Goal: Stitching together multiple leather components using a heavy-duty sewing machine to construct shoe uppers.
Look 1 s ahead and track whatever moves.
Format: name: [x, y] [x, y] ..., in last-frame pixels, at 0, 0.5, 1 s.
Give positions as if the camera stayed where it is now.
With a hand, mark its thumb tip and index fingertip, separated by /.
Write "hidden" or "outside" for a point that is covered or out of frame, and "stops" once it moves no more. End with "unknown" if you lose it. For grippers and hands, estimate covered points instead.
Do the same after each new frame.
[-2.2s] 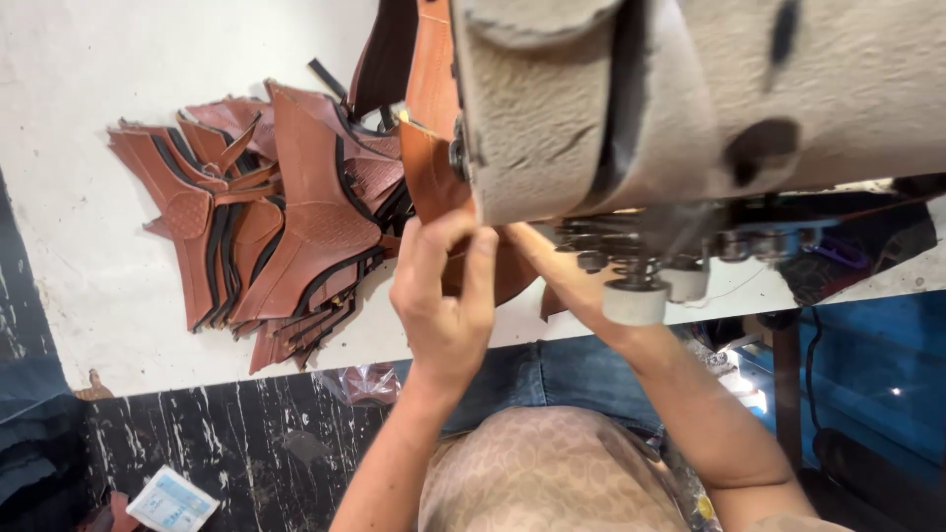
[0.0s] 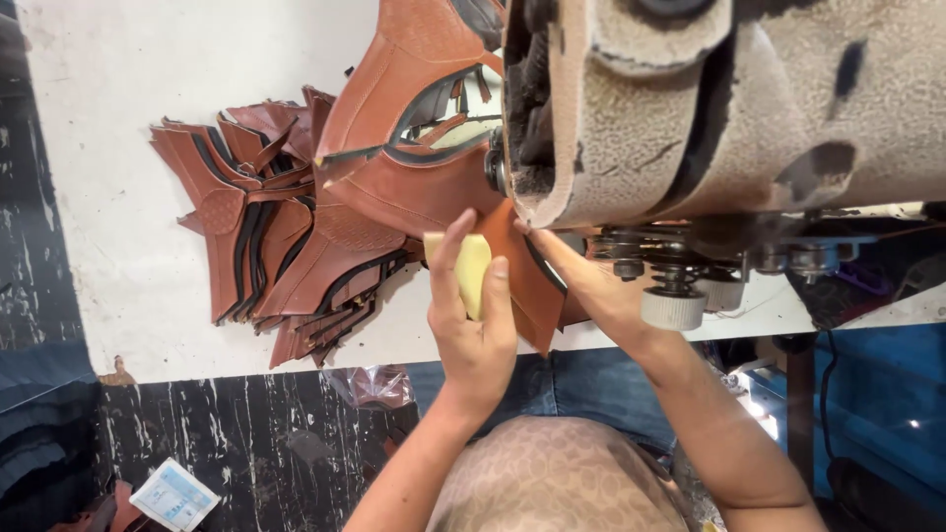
brown leather shoe upper with yellow foam padding: [466, 199] [464, 176] [464, 142]
left hand: [498, 262]/[466, 218] [495, 282]/[439, 221] [467, 211]/[434, 138]
right hand: [553, 260]/[527, 216] [564, 260]/[543, 209] [670, 232]/[640, 220]

